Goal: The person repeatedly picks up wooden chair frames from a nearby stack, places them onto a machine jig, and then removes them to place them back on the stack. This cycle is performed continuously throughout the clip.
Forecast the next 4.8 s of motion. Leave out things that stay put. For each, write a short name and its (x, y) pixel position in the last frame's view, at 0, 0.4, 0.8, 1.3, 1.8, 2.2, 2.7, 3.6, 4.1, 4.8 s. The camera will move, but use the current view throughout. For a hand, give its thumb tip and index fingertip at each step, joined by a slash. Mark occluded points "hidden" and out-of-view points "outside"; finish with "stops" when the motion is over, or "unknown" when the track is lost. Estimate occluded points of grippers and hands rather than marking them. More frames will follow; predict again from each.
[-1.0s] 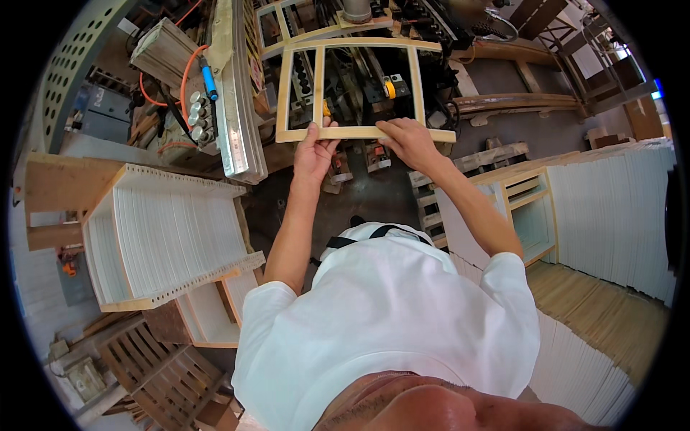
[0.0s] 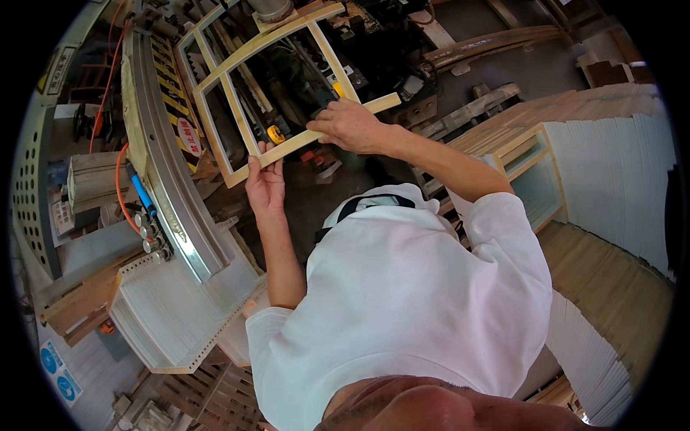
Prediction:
light wooden chair frame: (287, 89) (287, 89) (274, 100) (274, 105) (283, 92) (277, 92) (274, 96) (227, 33) (222, 33) (220, 40)
light wooden chair frame: (229, 32) (229, 32) (229, 32) (229, 32) (229, 32) (229, 32) (229, 32) (229, 32) (227, 41) (303, 209)
left hand: (250, 158)/(256, 146) (249, 156)/(256, 145) (251, 154)/(260, 143) (251, 155)/(257, 144) (249, 156)/(256, 144) (252, 152)/(258, 141) (254, 154)/(259, 143) (237, 89)/(251, 81) (226, 73)/(240, 59) (329, 247)/(335, 236)
right hand: (326, 141)/(312, 126) (325, 140)/(313, 125) (328, 136)/(315, 122) (326, 136)/(312, 123) (325, 137)/(312, 123) (325, 131)/(311, 118) (325, 128)/(311, 115) (254, 44)/(254, 43) (253, 50)/(245, 48) (252, 47)/(248, 46)

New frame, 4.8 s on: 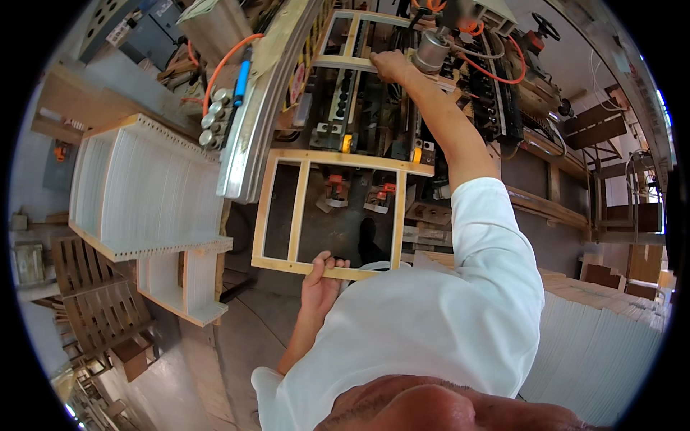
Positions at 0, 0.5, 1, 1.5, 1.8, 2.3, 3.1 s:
light wooden chair frame: (369, 41) (369, 42) (373, 43) (367, 42) (369, 39) (370, 48) (414, 84)
light wooden chair frame: (336, 215) (304, 272) (298, 263) (290, 289) (264, 322) (219, 373) (163, 281)
left hand: (317, 259)/(328, 255) (284, 275)/(288, 276) (283, 266)/(286, 268) (276, 299)/(278, 300) (265, 341)/(265, 336) (237, 400)/(238, 392) (162, 282)/(156, 289)
right hand: (383, 69)/(380, 65) (374, 66)/(369, 59) (377, 66)/(372, 63) (376, 64)/(371, 57) (381, 63)/(378, 52) (375, 57)/(379, 37) (399, 278)/(402, 268)

